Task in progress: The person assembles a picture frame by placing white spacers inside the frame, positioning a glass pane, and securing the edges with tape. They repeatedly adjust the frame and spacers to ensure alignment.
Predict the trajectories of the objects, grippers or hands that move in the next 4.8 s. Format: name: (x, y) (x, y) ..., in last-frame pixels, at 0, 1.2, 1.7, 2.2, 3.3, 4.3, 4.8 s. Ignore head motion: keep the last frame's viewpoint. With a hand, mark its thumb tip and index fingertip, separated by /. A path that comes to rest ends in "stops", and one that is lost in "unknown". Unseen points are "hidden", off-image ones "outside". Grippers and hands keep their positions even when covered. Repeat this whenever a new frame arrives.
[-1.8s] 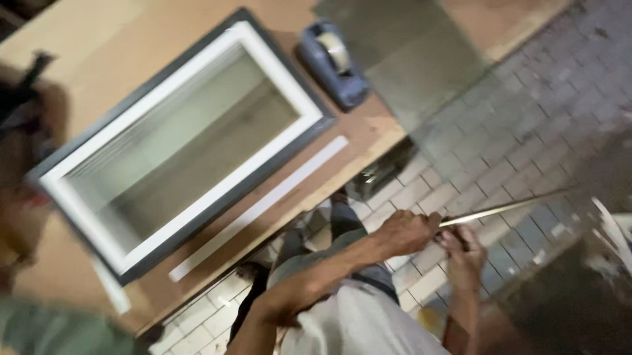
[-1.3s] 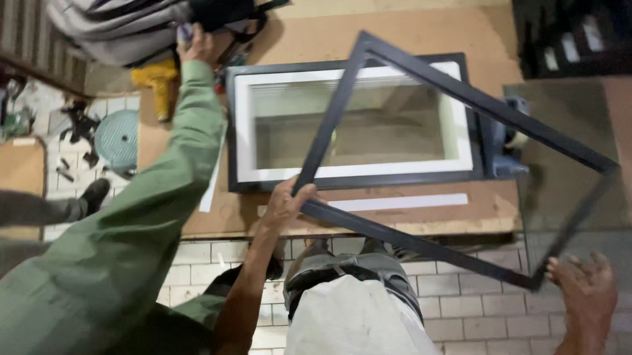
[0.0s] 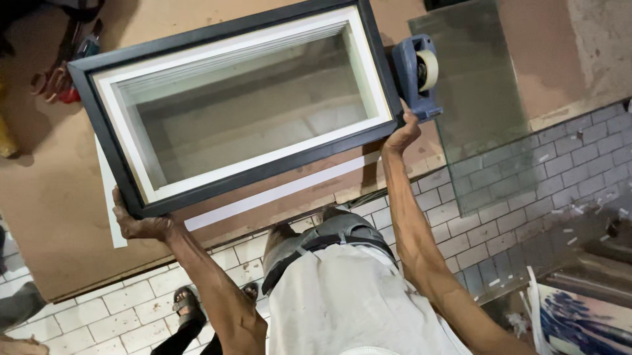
black rectangular picture frame: (237, 108) (250, 100) (252, 96) (239, 98) (262, 94) stops
clear glass pane: (474, 108) (474, 108) (474, 108) (474, 108) (474, 108) (488, 109) (617, 147)
left hand: (113, 209)/(117, 184) (222, 65)/(208, 50) (334, 6)/(305, 18) (334, 25)/(296, 21) (383, 200)/(384, 188) (421, 207)/(420, 197) (547, 277)/(590, 249)
right hand: (410, 114)/(400, 96) (418, 120)/(395, 105) (411, 135)/(388, 119) (411, 131)/(398, 123) (481, 212)/(475, 216) (474, 218)/(469, 217) (543, 253)/(532, 248)

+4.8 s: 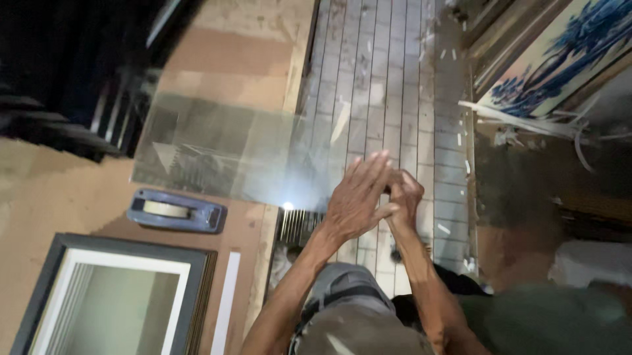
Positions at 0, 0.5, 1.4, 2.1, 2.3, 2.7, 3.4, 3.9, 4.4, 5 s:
black rectangular picture frame: (114, 320) (114, 320) (114, 320) (114, 320) (114, 320) (114, 320) outside outside outside outside
clear glass pane: (265, 158) (227, 159) (204, 195) outside (113, 351) (114, 351) outside outside outside outside
left hand: (400, 208)/(390, 159) (409, 123)/(387, 38) outside outside outside outside outside outside outside outside
right hand: (391, 175)/(385, 179) (395, 168)/(391, 169) (370, 132)/(376, 142) (180, 213)/(167, 199) (171, 214)/(159, 203) (167, 210)/(159, 199) (168, 223)/(153, 217) (191, 236)/(174, 219) (204, 236)/(180, 217) (233, 234)/(196, 203)

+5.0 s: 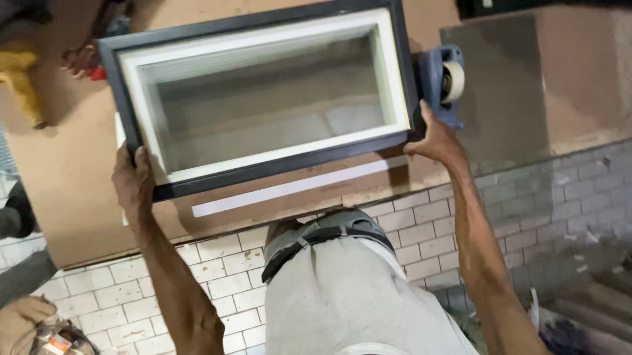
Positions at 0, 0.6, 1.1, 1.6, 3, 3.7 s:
black rectangular picture frame: (262, 101) (272, 97) (269, 99) (266, 98) (262, 96) (246, 93)
clear glass pane: (262, 101) (277, 94) (278, 94) (274, 94) (271, 99) (269, 89)
left hand: (141, 149)/(133, 141) (156, 170)/(141, 159) (143, 190)/(146, 169) (154, 187)/(141, 173) (156, 139)/(143, 136) (142, 142)/(165, 130)
right hand: (405, 149)/(422, 103) (410, 147)/(419, 124) (413, 142)/(426, 121) (405, 149)/(425, 112) (322, 49)/(363, 11) (190, 165)/(150, 126)

